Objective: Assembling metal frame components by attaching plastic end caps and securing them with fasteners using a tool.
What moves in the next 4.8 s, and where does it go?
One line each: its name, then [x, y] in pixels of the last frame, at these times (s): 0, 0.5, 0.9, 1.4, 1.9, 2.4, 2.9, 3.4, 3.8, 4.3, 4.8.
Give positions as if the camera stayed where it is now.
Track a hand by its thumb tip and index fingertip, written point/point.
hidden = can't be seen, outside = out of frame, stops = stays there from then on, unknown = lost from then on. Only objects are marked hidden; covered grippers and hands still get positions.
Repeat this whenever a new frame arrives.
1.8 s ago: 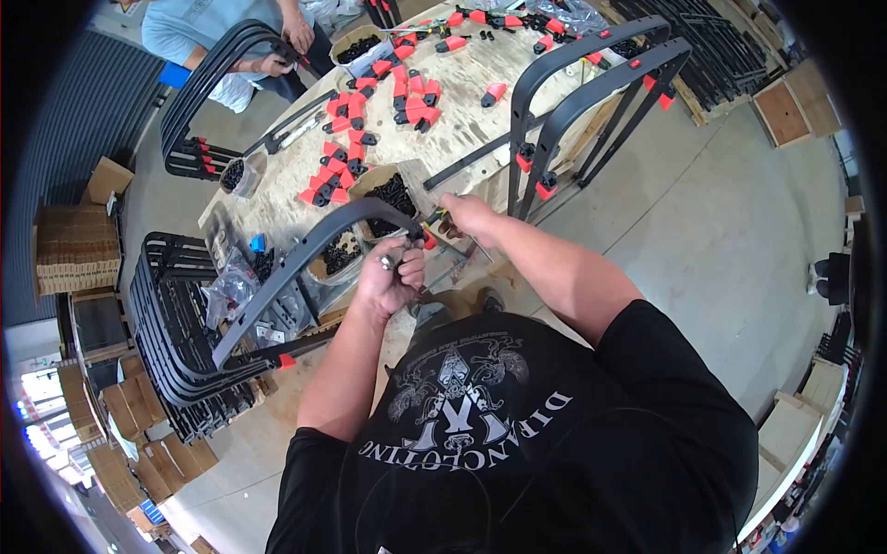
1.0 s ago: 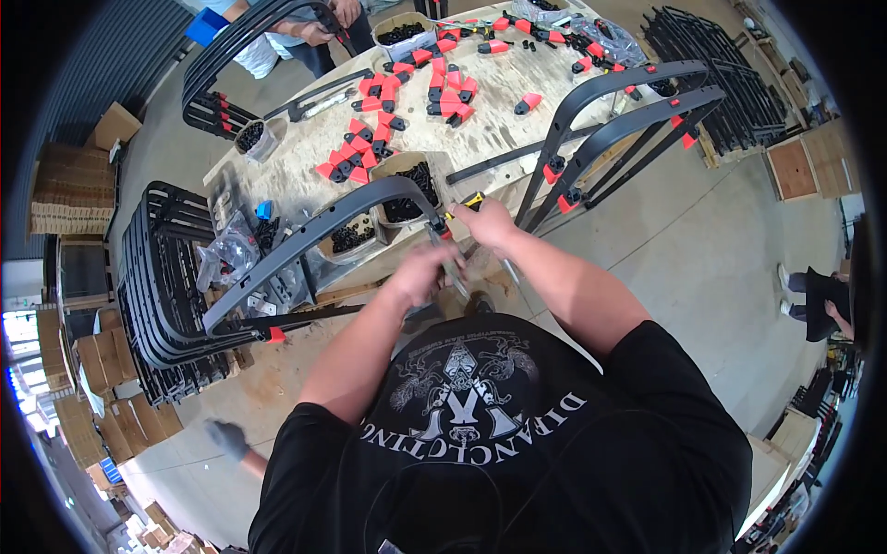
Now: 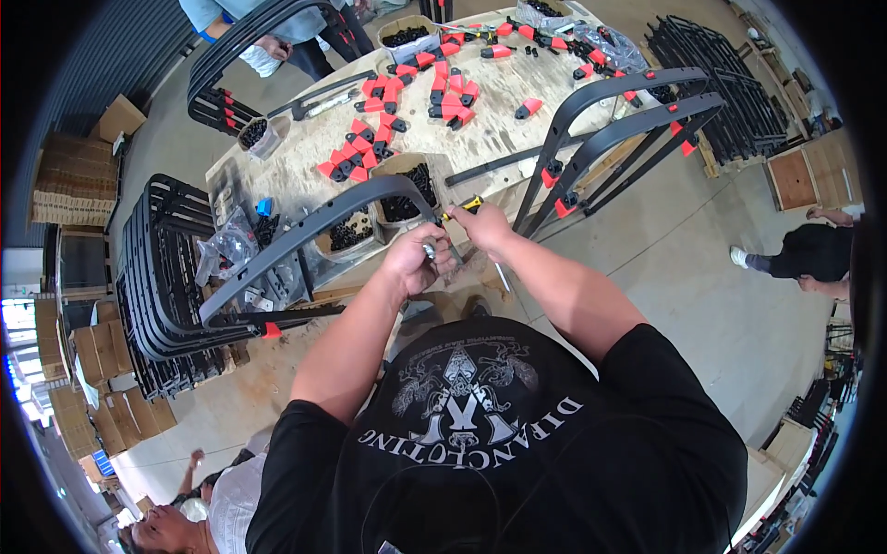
black U-shaped metal frame with red end caps: [297, 237] [297, 236] [298, 235] [303, 238] [314, 228] [298, 229] [302, 226] [302, 226] [314, 226] [338, 233] [339, 235]
yellow and black T-handle hex key: [471, 212] [471, 211] [472, 209] [472, 213] [479, 223] [476, 219] [477, 220] [461, 217] [472, 217] [479, 215] [499, 285]
silver ratchet wrench: [431, 248] [446, 262] [447, 263] [445, 261] [452, 264] [449, 260] [448, 261] [379, 280] [339, 265] [314, 232] [312, 228]
left hand: [456, 249]/[455, 255] [457, 258]/[450, 259] [454, 255]/[450, 263] [458, 261]/[445, 255] [463, 258]/[443, 251] [460, 249]/[456, 262] [459, 257]/[439, 254] [398, 278]/[392, 280] [356, 271]/[353, 269] [328, 266]/[318, 261] [316, 276]/[308, 268]
right hand: [455, 212]/[474, 229] [451, 212]/[470, 227] [450, 208]/[469, 224] [456, 224]/[468, 227] [475, 258]/[481, 263] [484, 257]/[486, 261] [479, 266]/[488, 260] [454, 221]/[463, 198] [453, 220]/[461, 206] [457, 219]/[469, 202] [482, 291]/[487, 284]

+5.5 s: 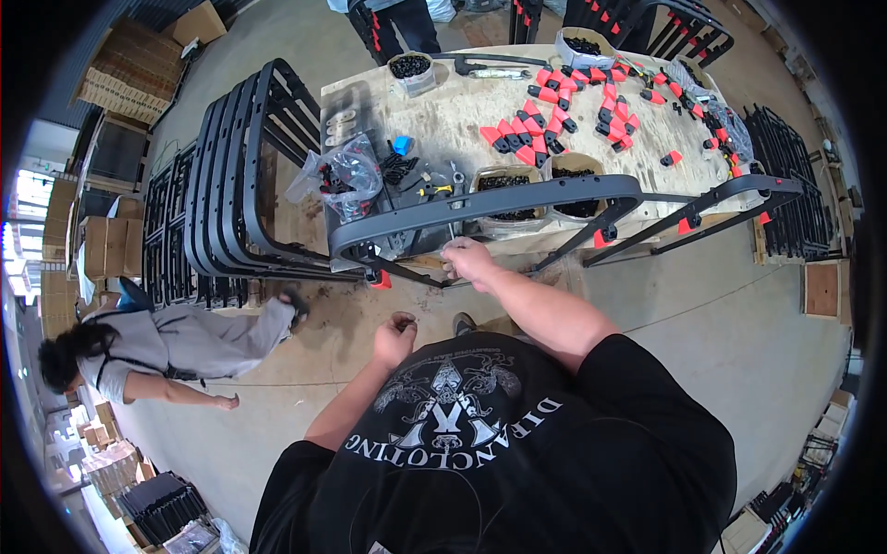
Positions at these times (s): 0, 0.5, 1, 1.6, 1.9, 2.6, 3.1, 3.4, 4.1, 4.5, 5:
black U-shaped metal frame with red end caps: [485, 204] [497, 196] [488, 199] [494, 217] [489, 215] [509, 189] [516, 192] [521, 191] [510, 229] [488, 219] [468, 203]
left hand: [414, 325]/[414, 321] [389, 276]/[377, 271] [388, 262]/[377, 263] [390, 274]/[387, 272] [396, 287]/[391, 294] [398, 260]/[394, 272] [399, 273]/[378, 260] [409, 280]/[388, 251] [405, 276]/[398, 272] [398, 281]/[389, 279] [392, 287]/[376, 284]
right hand: [444, 251]/[444, 251] [556, 274]/[557, 275] [594, 229]/[607, 228] [595, 245]/[601, 248] [594, 244]/[603, 251] [617, 224]/[620, 244] [612, 241]/[620, 247] [612, 246]/[624, 251] [599, 237]/[617, 229] [591, 256]/[615, 231] [468, 99]/[478, 86]

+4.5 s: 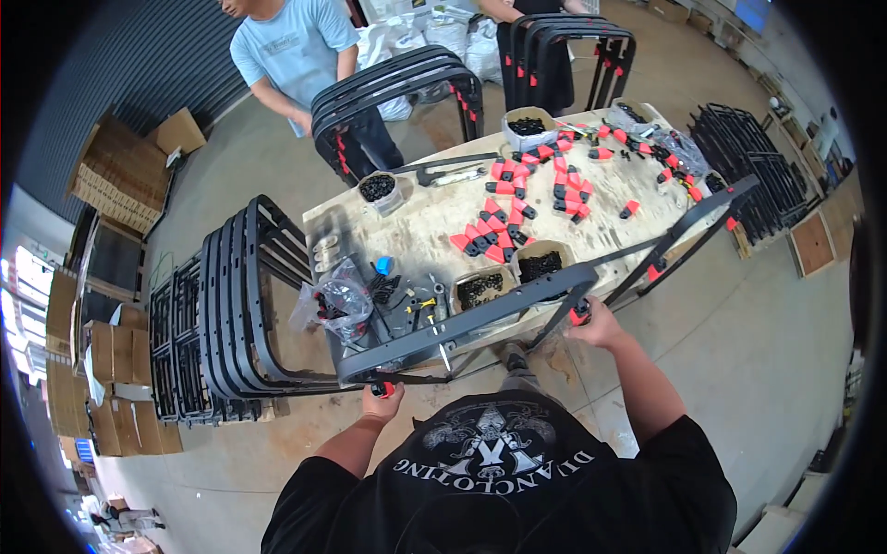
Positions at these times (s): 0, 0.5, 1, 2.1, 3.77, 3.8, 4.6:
black U-shaped metal frame with red end caps: [471, 319] [450, 312] [480, 309] stops
left hand: [402, 386]/[393, 385] [398, 393]/[382, 391] [326, 310]/[326, 307] [346, 326]/[340, 318] [427, 330]/[422, 319] stops
right hand: [570, 329]/[589, 298] [430, 225]/[436, 208] [440, 274]/[446, 264] [441, 274]/[449, 264] [445, 262]/[463, 263] stops

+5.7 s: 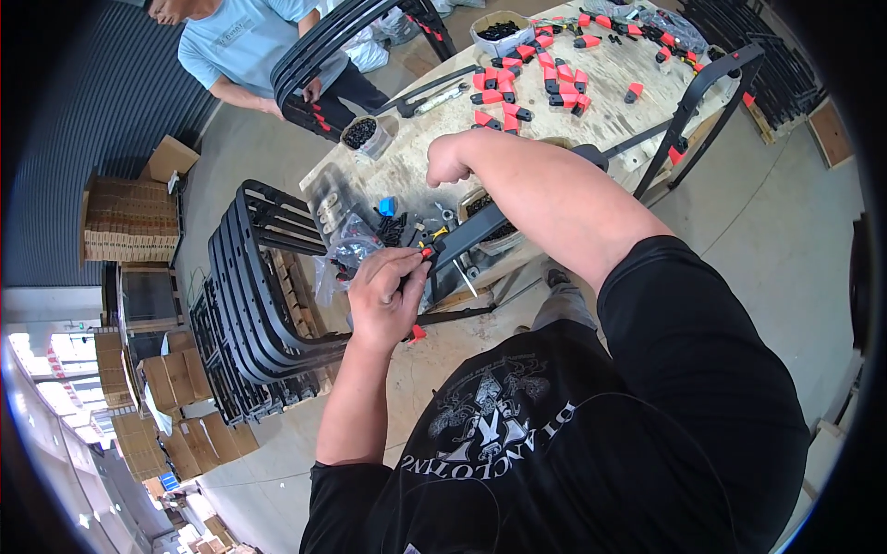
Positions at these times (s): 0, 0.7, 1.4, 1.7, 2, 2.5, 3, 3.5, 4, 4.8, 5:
black U-shaped metal frame with red end caps: [477, 227] [477, 227] [492, 217] [477, 229] [477, 229] [477, 229] [487, 288] [575, 226] [668, 179] [663, 211] [685, 199]
small red and black plastic clip: [424, 255] hidden hidden hidden [426, 258] [427, 268] [442, 312] [539, 242] [587, 238] [683, 231] [708, 215]
left hand: [424, 266]/[418, 261] [455, 221]/[447, 191] [510, 233]/[482, 193] [461, 217]/[447, 197] [423, 252]/[422, 250] [423, 259]/[425, 247] [430, 305]/[423, 293] [450, 301]/[456, 304] [550, 220]/[561, 212] [549, 202]/[548, 188] [595, 203]/[594, 190]
right hand: [433, 187]/[452, 183] [426, 176]/[438, 168] [427, 182]/[434, 170] [435, 178]/[447, 169] [432, 176]/[446, 170] [433, 155]/[442, 147] [431, 219]/[437, 211] [593, 133]/[588, 127] [730, 154]/[720, 157] [737, 164]/[723, 163] [738, 158]/[727, 169]

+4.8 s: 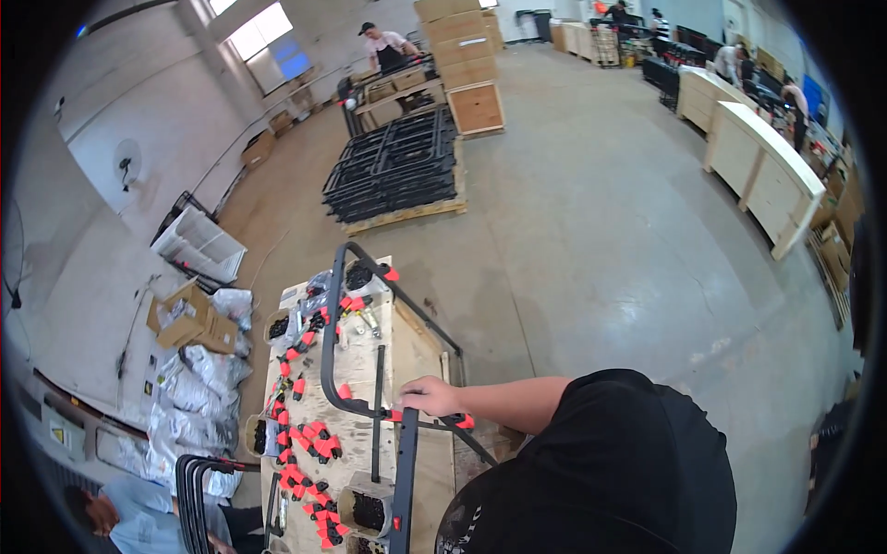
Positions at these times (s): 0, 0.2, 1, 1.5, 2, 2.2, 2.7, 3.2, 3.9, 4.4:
black U-shaped metal frame with red end caps: [403, 492] [404, 466] [365, 305] [353, 313] [355, 335] stops
small red and black plastic clip: [396, 524] [395, 499] [362, 310] [348, 315] stops
left hand: outside [364, 547]/[354, 546] [376, 391]/[377, 401] [361, 392]/[357, 400] [458, 491]/[456, 502] [517, 533]/[528, 534] outside/[569, 552] outside outside unknown
right hand: [398, 403]/[399, 404] [403, 381]/[412, 391] [359, 234]/[366, 244] [354, 245]/[360, 251] [376, 241]/[363, 234] [467, 303]/[471, 305] [472, 402]/[470, 397] [435, 535]/[436, 530] [413, 549]/[415, 544] [483, 518]/[486, 510]

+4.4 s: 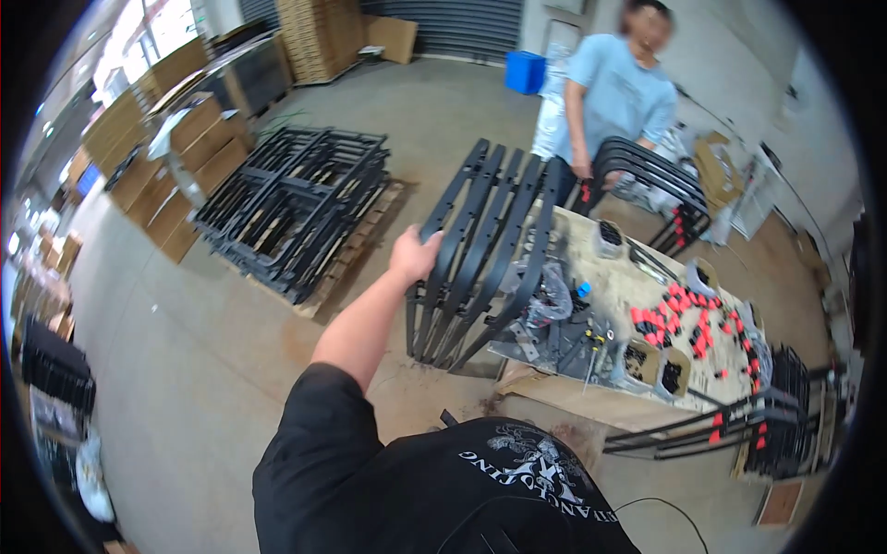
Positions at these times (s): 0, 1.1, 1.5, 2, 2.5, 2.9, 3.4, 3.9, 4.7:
plain black U-shaped metal frame: [450, 198] [442, 362] [499, 382] [550, 460] [607, 442] [615, 386] [621, 337] [612, 349] [585, 346]
left hand: [440, 235]/[424, 234] [536, 454]/[511, 440] [458, 472]/[416, 453] [490, 460]/[486, 464] [535, 417]/[529, 434] [548, 355]/[544, 365] [567, 303]/[562, 306] [551, 305]/[550, 316] [473, 465]/[464, 467]
right hand: [629, 470]/[629, 472] [545, 449]/[536, 431] [583, 466]/[583, 462] [631, 476]/[636, 465] [686, 464]/[690, 455] [692, 418]/[697, 410] [697, 368]/[701, 361] [690, 396]/[697, 378] [654, 375]/[650, 376]

